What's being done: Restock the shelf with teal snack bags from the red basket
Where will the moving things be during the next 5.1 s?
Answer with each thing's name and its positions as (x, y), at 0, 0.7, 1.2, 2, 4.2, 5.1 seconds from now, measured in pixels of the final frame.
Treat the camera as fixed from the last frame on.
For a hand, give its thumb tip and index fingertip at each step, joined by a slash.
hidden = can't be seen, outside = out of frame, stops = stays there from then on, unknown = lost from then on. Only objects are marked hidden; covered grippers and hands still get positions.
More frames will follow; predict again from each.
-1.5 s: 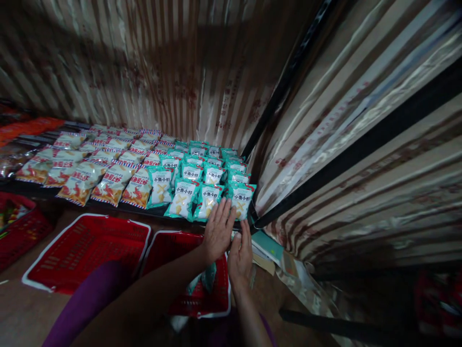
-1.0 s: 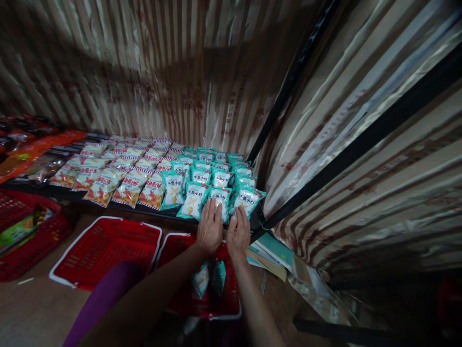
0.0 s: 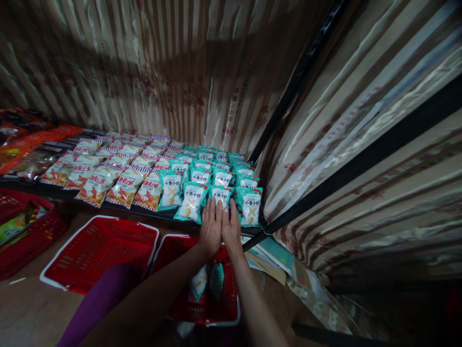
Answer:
teal snack bag: (220, 203) (220, 198) (222, 196) (220, 194) stops
left hand: (222, 217)/(220, 202) (222, 213)/(220, 196) (219, 209)/(219, 194) (219, 205)/(219, 189) (220, 205)/(220, 189) (195, 217)/(198, 202)
right hand: (227, 209)/(232, 200) (225, 192)/(231, 186) (224, 183)/(235, 182) (231, 186)/(229, 183) (227, 212)/(230, 201) (222, 220)/(223, 208)

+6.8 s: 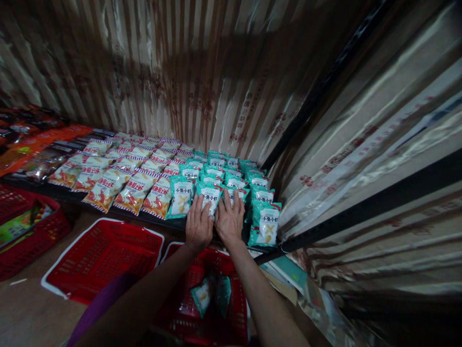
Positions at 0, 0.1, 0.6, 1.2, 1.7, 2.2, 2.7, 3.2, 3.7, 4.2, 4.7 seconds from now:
left hand: (210, 217)/(210, 202) (210, 216)/(209, 202) (211, 215)/(209, 201) (210, 216)/(209, 201) (211, 216)/(208, 201) (212, 216)/(209, 200) (212, 218)/(204, 200) (207, 219)/(206, 201) (199, 223)/(200, 205) (184, 211)/(184, 196) (186, 207)/(184, 193)
right hand: (219, 208)/(218, 196) (220, 208)/(219, 196) (221, 207)/(221, 196) (221, 207)/(222, 195) (223, 210)/(227, 196) (222, 211)/(228, 199) (222, 221)/(227, 206) (213, 229)/(215, 212) (204, 226)/(204, 210) (199, 223)/(209, 209) (197, 219)/(209, 206)

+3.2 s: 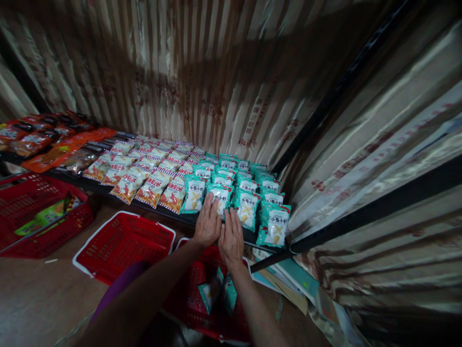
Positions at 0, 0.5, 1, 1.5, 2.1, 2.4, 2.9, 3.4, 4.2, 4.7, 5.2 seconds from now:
teal snack bag: (193, 195) (193, 195) (197, 193) (198, 191) stops
left hand: (218, 215)/(218, 198) (211, 218)/(213, 202) (197, 207)/(197, 193) (199, 204)/(197, 191) (201, 202)/(199, 188) (201, 202)/(198, 186) (200, 201)/(196, 186) (200, 200)/(197, 184) (202, 199)/(199, 184) (203, 202)/(198, 186) (198, 201)/(198, 187)
right hand: (223, 225)/(226, 209) (215, 222)/(216, 207) (211, 219)/(220, 205) (209, 215)/(220, 203) (212, 205)/(222, 192) (211, 205)/(222, 191) (210, 204)/(221, 192) (211, 203)/(221, 191) (210, 202)/(221, 190) (210, 205)/(221, 192) (212, 206)/(222, 193)

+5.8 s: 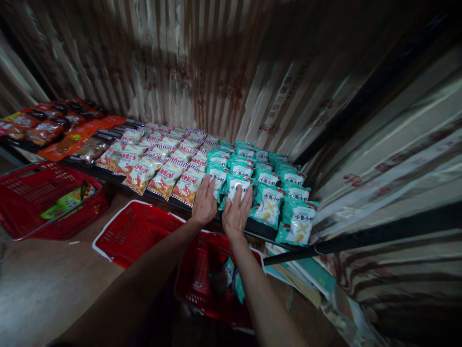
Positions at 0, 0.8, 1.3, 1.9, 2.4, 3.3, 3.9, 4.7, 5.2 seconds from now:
white and orange snack bag: (188, 185) (188, 185) (188, 182) (192, 179) stops
white and orange snack bag: (142, 174) (142, 174) (142, 174) (142, 174) (142, 174) (142, 174) (142, 174) (142, 172) (148, 168)
left hand: (212, 196)/(214, 179) (215, 197)/(215, 181) (197, 200)/(197, 184) (191, 193)/(189, 178) (189, 191)/(190, 177) (190, 188)/(191, 178) (189, 186)/(191, 176) (143, 177)/(139, 165) (149, 175)/(146, 164)
right hand: (229, 199)/(240, 186) (225, 201)/(239, 187) (205, 204)/(212, 186) (193, 189)/(200, 181) (192, 183)/(197, 179) (192, 182)/(197, 176) (194, 182)/(199, 174) (159, 192)/(166, 178) (158, 188)/(165, 175)

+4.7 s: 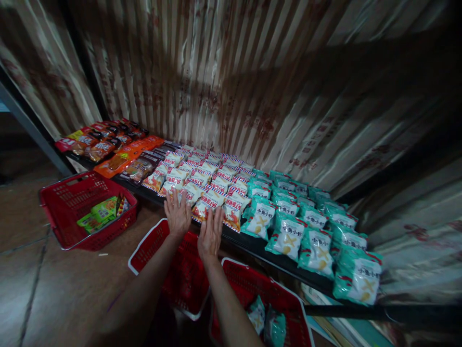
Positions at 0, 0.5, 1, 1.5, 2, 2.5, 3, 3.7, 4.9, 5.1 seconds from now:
white and orange snack bag: (208, 204) (211, 201) (211, 198) (212, 197) (213, 195) stops
white and orange snack bag: (186, 198) (190, 193) (192, 191) (194, 189) stops
left hand: (189, 204)/(185, 191) (193, 202)/(190, 190) (195, 200)/(190, 188) (197, 195)/(193, 183) (196, 193)/(193, 181) (195, 193)/(193, 181) (197, 191)/(195, 183) (196, 198)/(190, 183) (197, 197)/(194, 183) (197, 198)/(195, 183)
right hand: (205, 222)/(210, 208) (201, 217)/(208, 204) (205, 213)/(211, 199) (207, 211)/(213, 197) (205, 209)/(214, 197) (204, 207)/(209, 195) stops

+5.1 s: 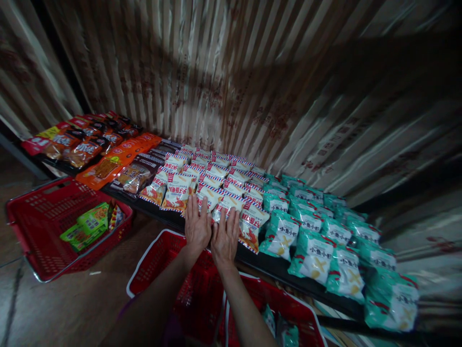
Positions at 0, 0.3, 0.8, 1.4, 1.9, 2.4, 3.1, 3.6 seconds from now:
left hand: (207, 215)/(205, 198) (207, 211)/(202, 196) (208, 210)/(205, 194) (204, 213)/(201, 196) (205, 214)/(200, 197) (206, 213)/(201, 197) (163, 196)/(163, 184) (162, 188)/(165, 180)
right hand: (217, 224)/(225, 209) (218, 224)/(225, 208) (219, 224)/(227, 209) (217, 226)/(218, 210) (217, 227)/(219, 210) (218, 227)/(220, 212) (185, 220)/(183, 199) (171, 201)/(167, 186)

